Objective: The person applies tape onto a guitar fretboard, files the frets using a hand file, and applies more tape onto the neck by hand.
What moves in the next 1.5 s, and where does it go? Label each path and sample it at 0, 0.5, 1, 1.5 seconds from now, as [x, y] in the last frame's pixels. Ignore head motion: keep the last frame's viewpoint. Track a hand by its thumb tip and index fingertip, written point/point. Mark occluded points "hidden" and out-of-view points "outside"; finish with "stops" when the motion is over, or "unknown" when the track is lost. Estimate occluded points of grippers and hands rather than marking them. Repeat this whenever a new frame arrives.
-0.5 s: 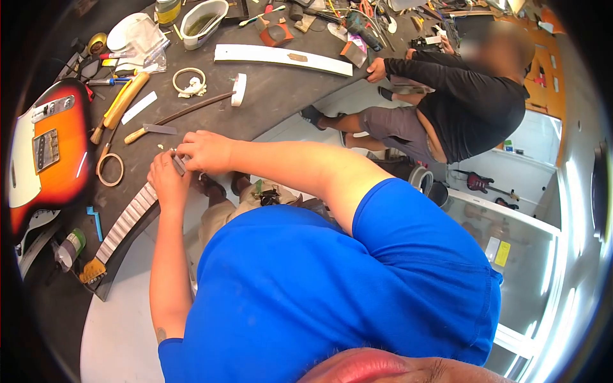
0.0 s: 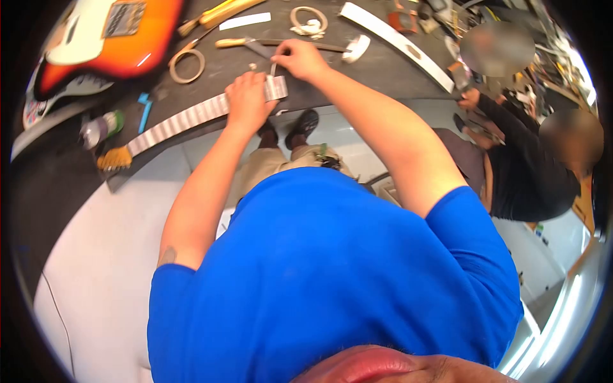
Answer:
small strip of masking tape: [273, 69] [290, 45] [329, 89] [327, 92]
left hand: [271, 100]/[264, 76] [271, 103]/[271, 78] [272, 103]/[270, 77] [253, 47]/[256, 36]
right hand: [271, 61]/[277, 57] [294, 42]/[299, 44] [332, 116]/[326, 94] [376, 171]/[381, 176]

